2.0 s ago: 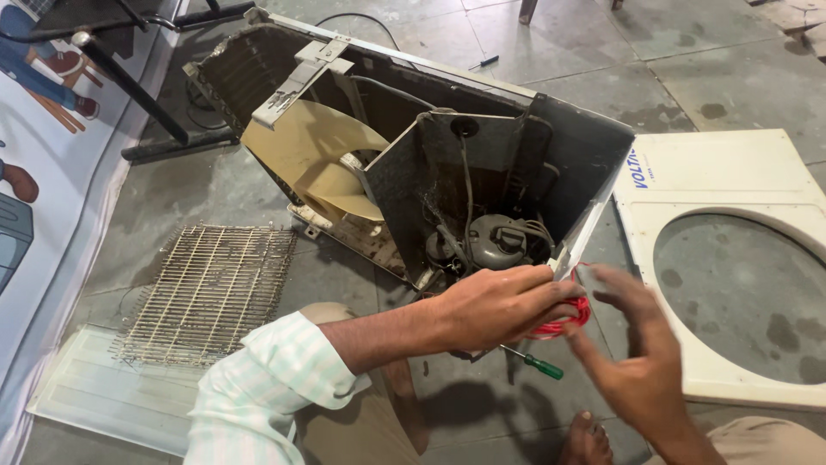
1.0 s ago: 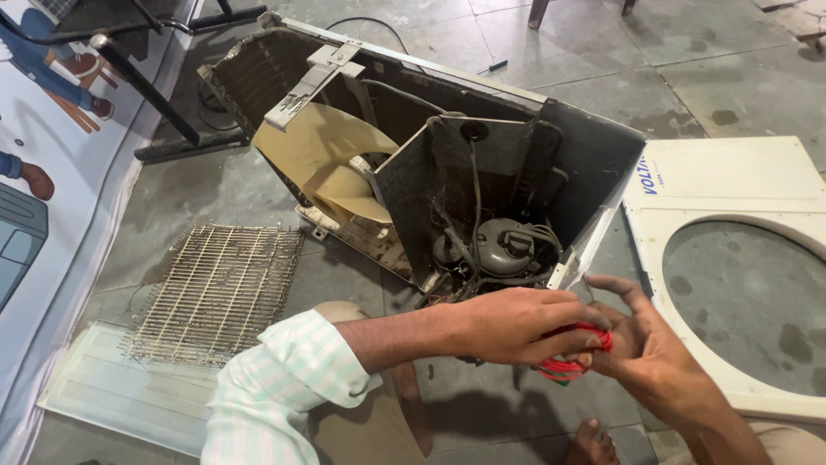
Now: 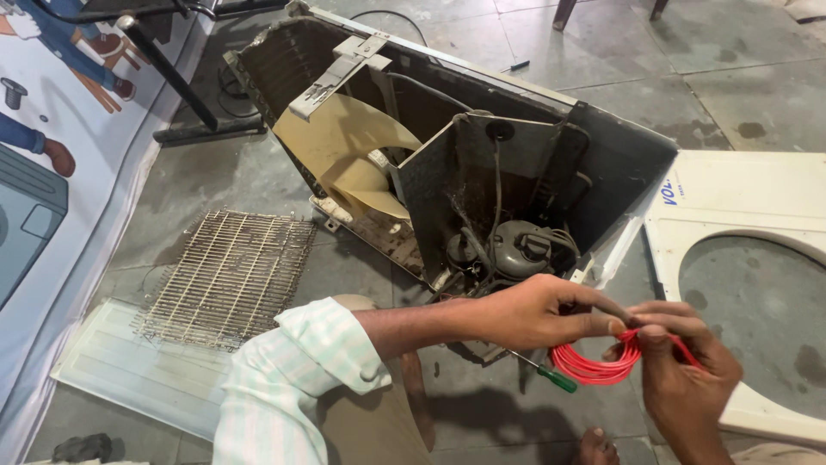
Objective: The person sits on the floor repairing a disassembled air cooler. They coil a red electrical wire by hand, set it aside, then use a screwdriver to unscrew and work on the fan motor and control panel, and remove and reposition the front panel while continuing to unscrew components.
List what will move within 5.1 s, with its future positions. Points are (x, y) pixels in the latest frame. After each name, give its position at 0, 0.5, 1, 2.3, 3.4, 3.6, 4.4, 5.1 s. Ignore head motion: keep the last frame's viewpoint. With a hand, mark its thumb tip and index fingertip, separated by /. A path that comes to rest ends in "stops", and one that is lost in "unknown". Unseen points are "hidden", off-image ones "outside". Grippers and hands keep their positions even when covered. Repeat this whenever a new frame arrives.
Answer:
red wire coil: (596, 358) (609, 365) (621, 360) (574, 323) (557, 310) (555, 314) (557, 317) hidden
left hand: (610, 333)/(628, 326) (609, 362)/(619, 337) (597, 372)/(642, 336) (586, 327)/(597, 306) (561, 295)/(580, 282) (557, 295)/(574, 282) (567, 318)/(573, 310) (542, 371)/(579, 363)
right hand: (643, 327)/(641, 317) (676, 310)/(665, 309) (653, 322)/(626, 326) (583, 340)/(594, 304) (569, 332)/(600, 308) (566, 336)/(597, 312) (553, 361)/(567, 336) (606, 340)/(599, 340)

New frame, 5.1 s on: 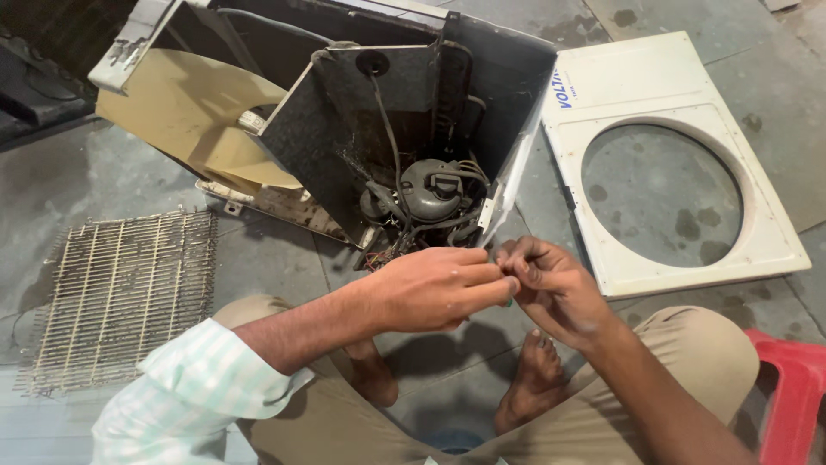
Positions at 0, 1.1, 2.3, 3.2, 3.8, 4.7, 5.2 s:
red wire coil: hidden (503, 275) (499, 283) (493, 265) (569, 292) (560, 279) (560, 279)
green-handled screwdriver: (490, 299) (490, 299) (490, 299) (490, 299) (490, 299) (480, 293) (481, 338)
left hand: (473, 307)/(504, 291) (505, 288)/(510, 255) (487, 286)/(516, 249) (500, 278)/(492, 260) (503, 255)/(489, 248) (430, 204)/(407, 208) (394, 248)/(370, 247)
right hand: (525, 260)/(519, 261) (508, 295)/(513, 263) (518, 275)/(530, 236) (506, 271)/(515, 256) (589, 282)/(584, 256) (485, 304)/(494, 290) (486, 350)/(492, 345)

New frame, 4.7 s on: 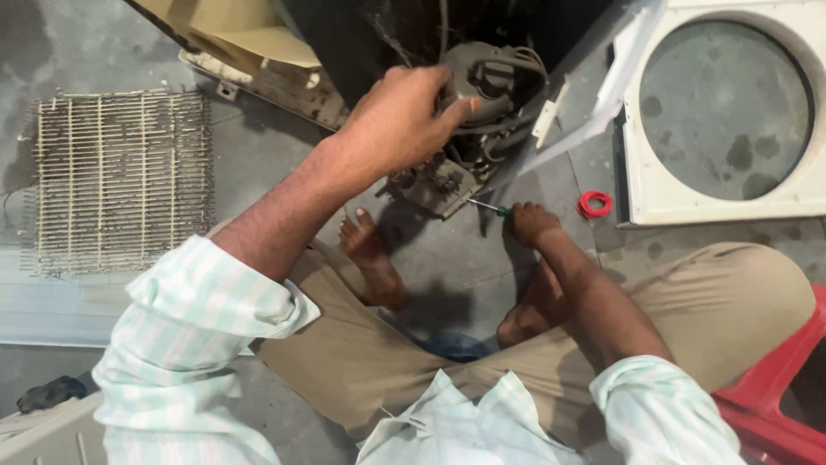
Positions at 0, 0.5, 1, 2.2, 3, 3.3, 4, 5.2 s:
green-handled screwdriver: (498, 209) (493, 254) (492, 211) (518, 228) (494, 209) (491, 210) (476, 216) (443, 215)
metal control panel with wires: (434, 185) (434, 185) (434, 185) (405, 235) (354, 151) (345, 143) (351, 147) (345, 150)
left hand: (476, 102)/(444, 105) (420, 153)/(391, 150) (384, 225)/(361, 212) (449, 223)/(408, 216) (349, 142)/(355, 151) (377, 164)/(366, 149) (378, 176)/(356, 154) (352, 176)/(345, 153)
right hand: (502, 220)/(512, 207) (495, 266)/(501, 261) (490, 221)/(499, 203) (524, 245)/(518, 218) (508, 234)/(502, 202) (506, 232)/(505, 201) (493, 240)/(489, 211) (457, 227)/(448, 216)

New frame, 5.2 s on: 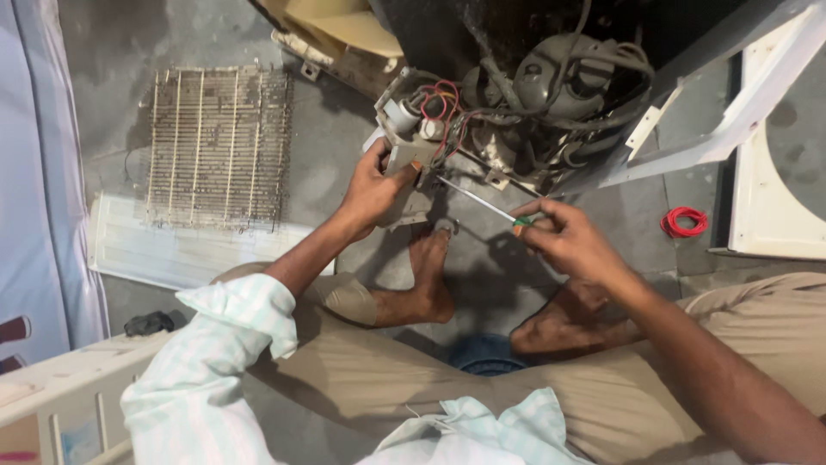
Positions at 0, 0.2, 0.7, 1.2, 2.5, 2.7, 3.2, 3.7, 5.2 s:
green-handled screwdriver: (506, 216) (519, 223) (495, 220) (513, 217) (552, 224) (546, 223) (513, 224) (501, 225) (547, 224)
metal control panel with wires: (416, 149) (424, 168) (418, 155) (414, 132) (433, 163) (429, 162) (419, 156) (425, 148) (431, 166)
left hand: (417, 166)/(414, 142) (430, 195)/(435, 186) (421, 188)/(424, 188) (415, 166)/(420, 156) (429, 188)/(433, 174) (432, 189)/(431, 177) (426, 170)/(422, 170) (428, 182)/(430, 168) (427, 170)/(432, 173)
right hand: (519, 231)/(511, 218) (540, 243)/(536, 231) (524, 259)/(505, 221) (524, 228)/(511, 210) (567, 247)/(555, 218) (561, 245)/(549, 218) (531, 250)/(520, 219) (529, 259)/(511, 226) (565, 248)/(559, 224)

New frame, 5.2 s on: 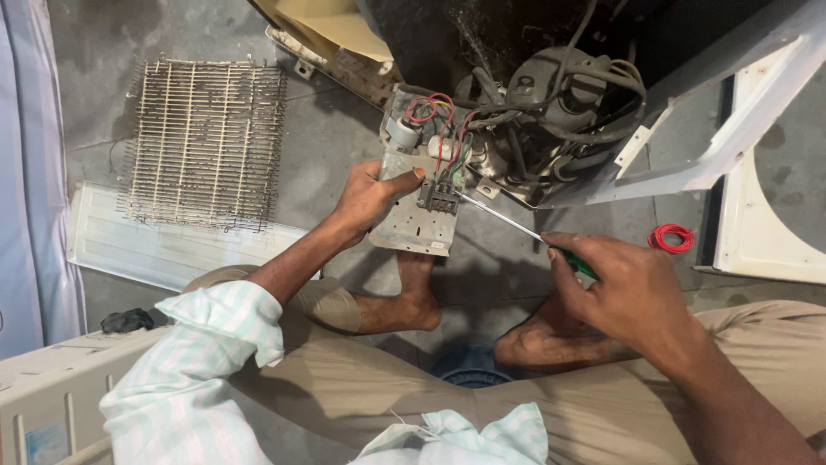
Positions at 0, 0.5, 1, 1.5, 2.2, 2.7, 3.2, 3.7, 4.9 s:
green-handled screwdriver: (536, 236) (547, 243) (526, 260) (560, 245) (565, 243) (554, 248) (510, 247) (497, 246) (500, 248)
metal control panel with wires: (422, 172) (424, 172) (429, 171) (428, 176) (428, 179) (426, 179) (417, 171) (413, 156) (414, 162)
left hand: (418, 176)/(423, 178) (422, 190)/(422, 185) (425, 200)/(430, 186) (424, 197)/(427, 191) (422, 191)/(426, 188) (424, 193)/(426, 191) (421, 192)/(421, 187) (417, 186)/(422, 171) (421, 198)/(426, 186)
right hand: (553, 261)/(548, 237) (571, 272)/(567, 249) (553, 290)/(534, 256) (583, 273)/(568, 244) (586, 269)/(578, 242) (579, 277)/(564, 245) (540, 307)/(522, 252) (519, 284)/(508, 253) (518, 270)/(511, 241)

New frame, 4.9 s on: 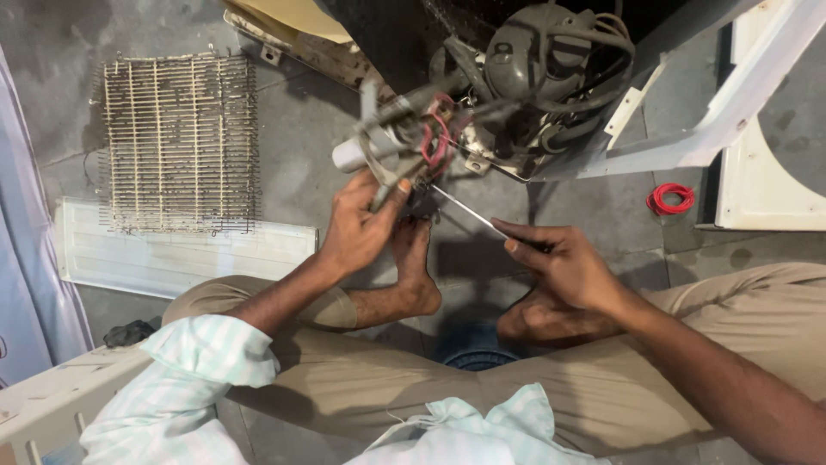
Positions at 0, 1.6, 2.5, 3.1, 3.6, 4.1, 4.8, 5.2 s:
green-handled screwdriver: (493, 227) (502, 204) hidden hidden hidden hidden hidden hidden
metal control panel with wires: (394, 149) (403, 127) (487, 131) hidden hidden hidden hidden hidden
black cloth: hidden hidden hidden outside outside outside outside (121, 379)
left hand: (404, 186)/(409, 172) (413, 163)/(414, 153) (494, 176)/(491, 179) unknown
right hand: (513, 249)/(504, 219) (528, 236)/(525, 214) unknown

